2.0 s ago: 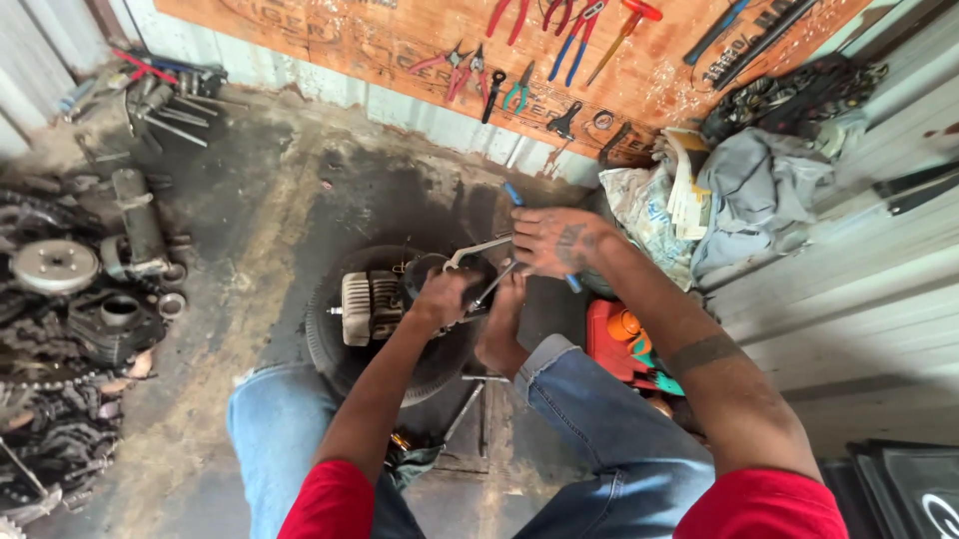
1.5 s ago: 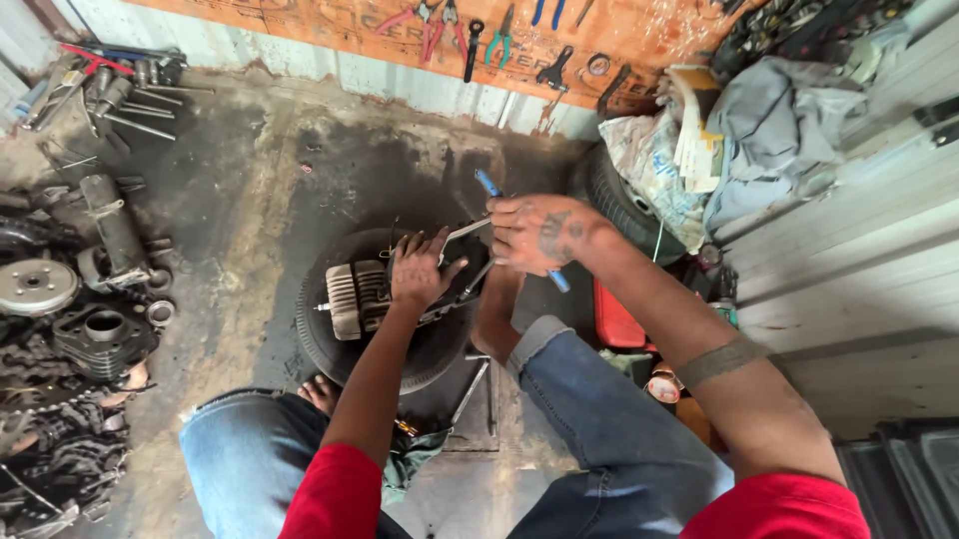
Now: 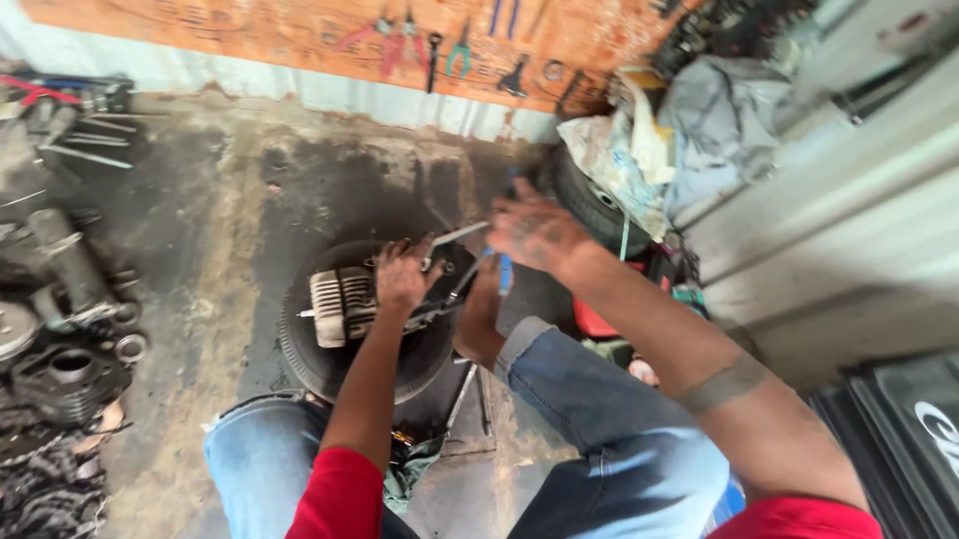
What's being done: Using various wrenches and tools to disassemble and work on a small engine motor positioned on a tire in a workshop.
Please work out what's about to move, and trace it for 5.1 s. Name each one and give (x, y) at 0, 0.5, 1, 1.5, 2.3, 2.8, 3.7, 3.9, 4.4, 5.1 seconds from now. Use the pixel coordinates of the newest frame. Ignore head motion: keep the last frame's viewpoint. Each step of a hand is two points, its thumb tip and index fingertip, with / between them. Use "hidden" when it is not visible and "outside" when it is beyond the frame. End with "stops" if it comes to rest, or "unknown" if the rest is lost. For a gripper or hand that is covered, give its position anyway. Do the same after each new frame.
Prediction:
blue T-handle socket wrench: (491, 249) (530, 160) (520, 181) (503, 184) (493, 170) (492, 162) (494, 165) (493, 173) (480, 169) (490, 176)
left hand: (440, 263)/(426, 234) (438, 267)/(426, 238) (441, 268)/(427, 239) (442, 269)/(427, 239) (438, 269)/(424, 240) (435, 268)/(423, 239) (475, 190)/(478, 166) (476, 194)/(477, 174) (480, 189)/(474, 181) (475, 199)/(468, 194)
right hand: (516, 244)/(516, 239) (564, 164)/(543, 154) (547, 173)/(528, 171) (529, 186)/(509, 184) (497, 170)/(495, 129) (523, 167)/(511, 136) (494, 186)/(503, 149) (505, 193)/(510, 154) (484, 179)/(485, 162) (479, 170)/(489, 171)

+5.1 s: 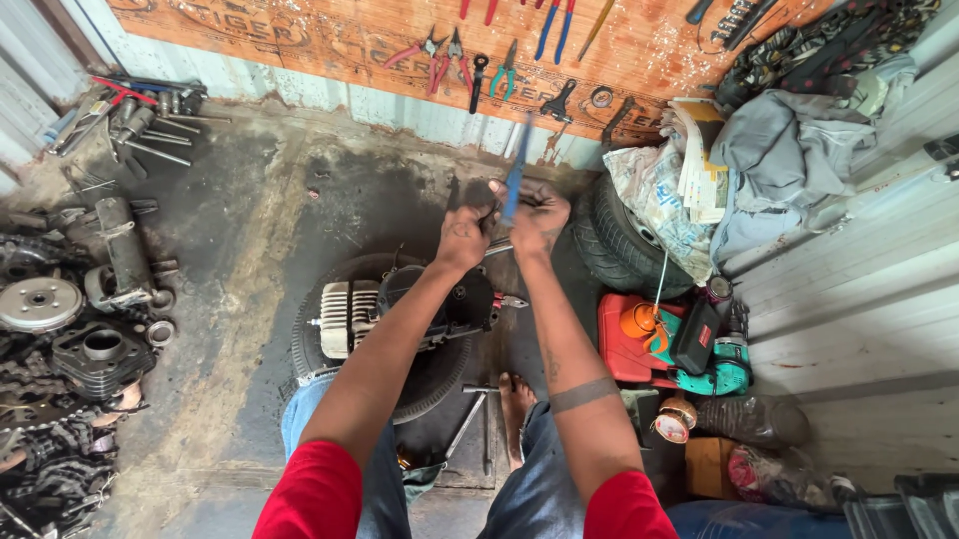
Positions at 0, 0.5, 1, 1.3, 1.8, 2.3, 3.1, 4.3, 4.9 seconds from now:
right hand: (496, 185)/(509, 188) (496, 197)/(492, 177) (496, 196)/(495, 187) (482, 191)/(509, 199) (495, 196)/(493, 179) (490, 193)/(495, 185) (493, 200)/(490, 185) (487, 185)/(506, 196) (495, 196)/(492, 179)

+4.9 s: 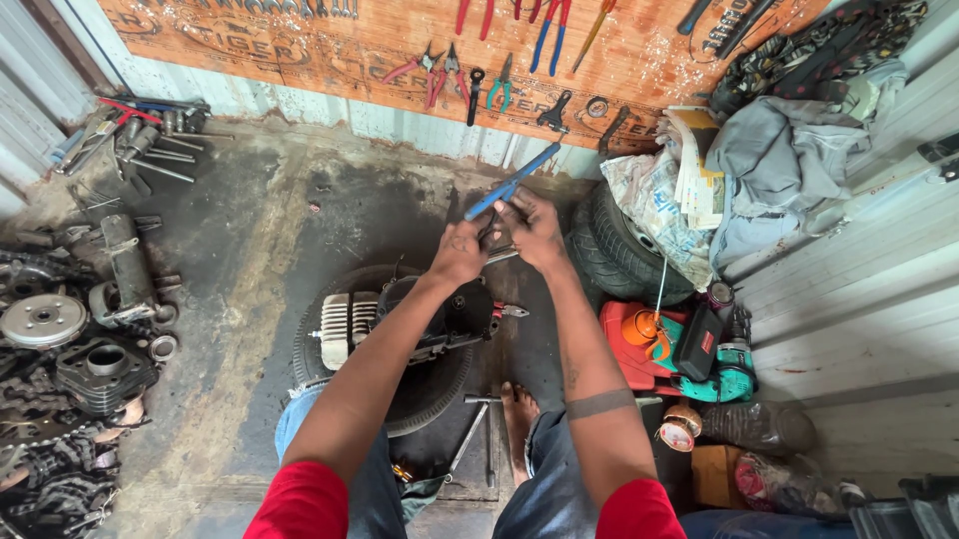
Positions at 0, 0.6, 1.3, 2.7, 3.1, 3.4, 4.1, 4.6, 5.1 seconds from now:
left hand: (495, 234)/(496, 217) (498, 250)/(486, 215) (504, 252)/(493, 208) (508, 220)/(508, 168) (507, 191)/(511, 179) (490, 176)/(509, 188) (500, 200)/(502, 163) (486, 180)/(505, 179) (505, 208)/(492, 152)
right hand: (497, 207)/(494, 191) (486, 201)/(507, 208) (517, 186)/(526, 176) (517, 226)/(520, 206) (537, 197)/(551, 161) (557, 195)/(559, 177) (495, 216)/(502, 206) (542, 203)/(548, 168) (520, 203)/(535, 200)

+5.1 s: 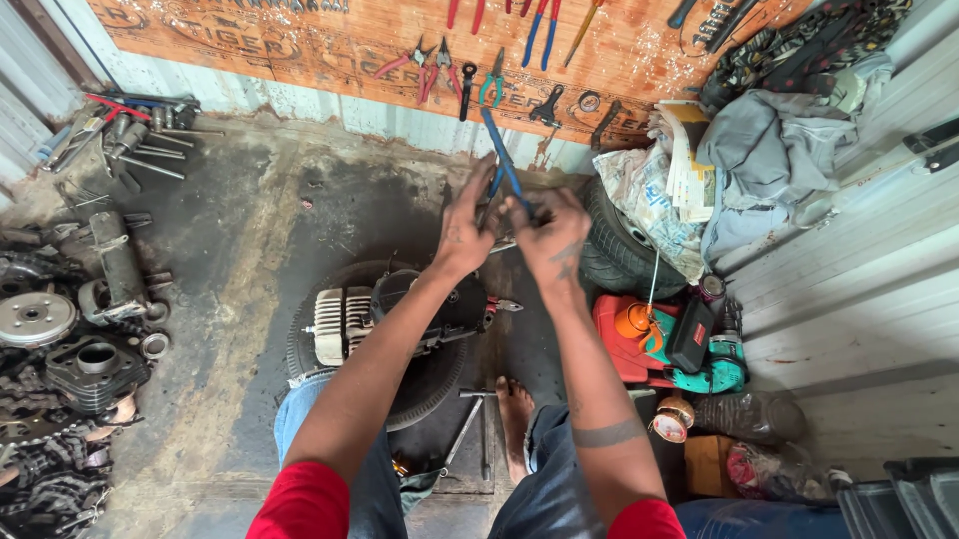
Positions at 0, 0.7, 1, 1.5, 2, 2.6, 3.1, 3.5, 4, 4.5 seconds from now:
left hand: (498, 206)/(484, 151) (474, 176)/(487, 180) (504, 201)/(456, 152) (490, 178)/(501, 180) (483, 179)/(462, 176) (493, 205)/(489, 160) (466, 164)/(481, 177) (486, 186)/(469, 196) (499, 202)/(474, 150) (501, 196)/(489, 168)
right hand: (513, 201)/(528, 198) (546, 194)/(548, 167) (538, 201)/(547, 196) (521, 191)/(523, 174) (539, 197)/(541, 181) (499, 204)/(510, 200) (539, 197)/(556, 152) (545, 191)/(545, 171) (521, 203)/(529, 183) (513, 211)/(519, 192)

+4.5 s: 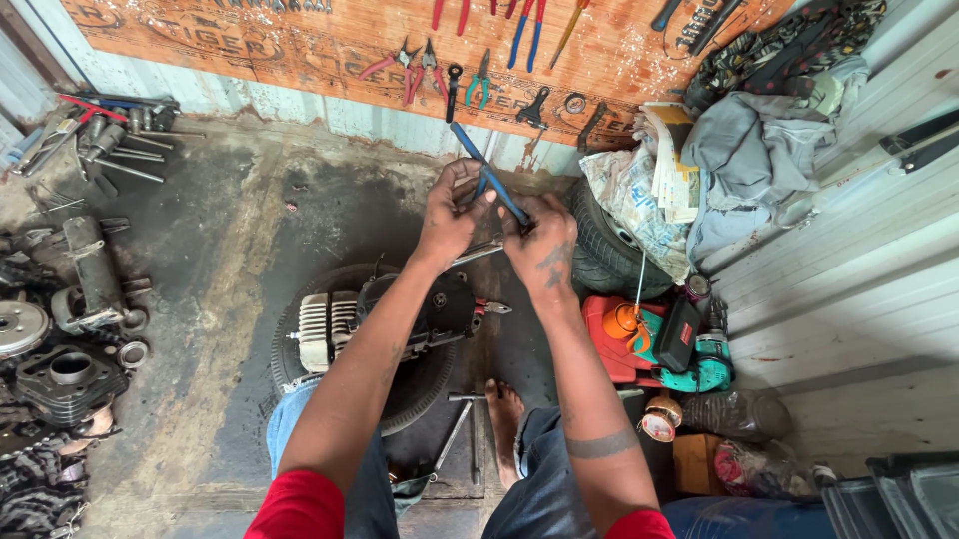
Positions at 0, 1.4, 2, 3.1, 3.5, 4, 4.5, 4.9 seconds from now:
left hand: (494, 197)/(482, 169) (485, 197)/(486, 168) (468, 167)/(486, 183) (483, 178)/(472, 167) (506, 216)/(482, 158) (468, 175)/(492, 184) (499, 194)/(438, 158) (490, 185)/(493, 162)
right hand: (507, 212)/(512, 193) (475, 217)/(476, 202) (525, 196)/(530, 174) (546, 194)/(549, 185) (525, 202)/(534, 199) (528, 201)/(538, 163) (535, 193)/(542, 186) (498, 205)/(495, 191)

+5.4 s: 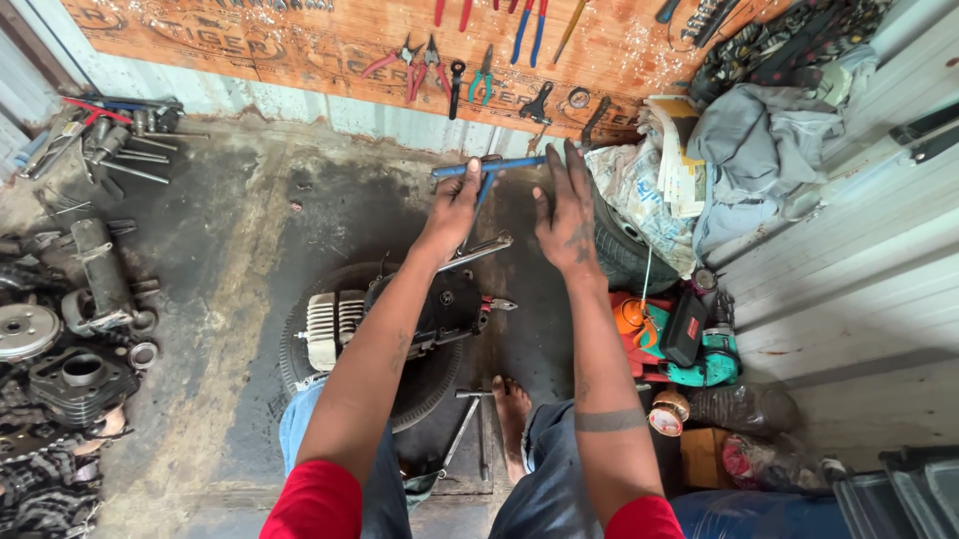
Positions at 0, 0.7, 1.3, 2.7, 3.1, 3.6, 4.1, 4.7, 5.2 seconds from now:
blue T-handle socket wrench: (485, 184) (492, 186) (497, 178) (483, 190) (485, 189) (485, 193) (484, 193) (576, 230) (518, 252)
left hand: (477, 163)/(500, 178) (463, 175)/(468, 175) (503, 184)/(466, 148) (453, 276)/(437, 268) (447, 269)/(431, 270) (446, 269)/(429, 273) (446, 273)/(428, 275) (441, 277)/(427, 270) (515, 279)/(513, 256)
right hand: (540, 190)/(553, 148) (533, 181)/(550, 167) (531, 183)/(552, 176) (508, 218)/(491, 197) (494, 202)/(499, 187) (485, 207)/(494, 190) (477, 174)/(498, 186) (579, 202)/(603, 166) (507, 242)/(524, 206)

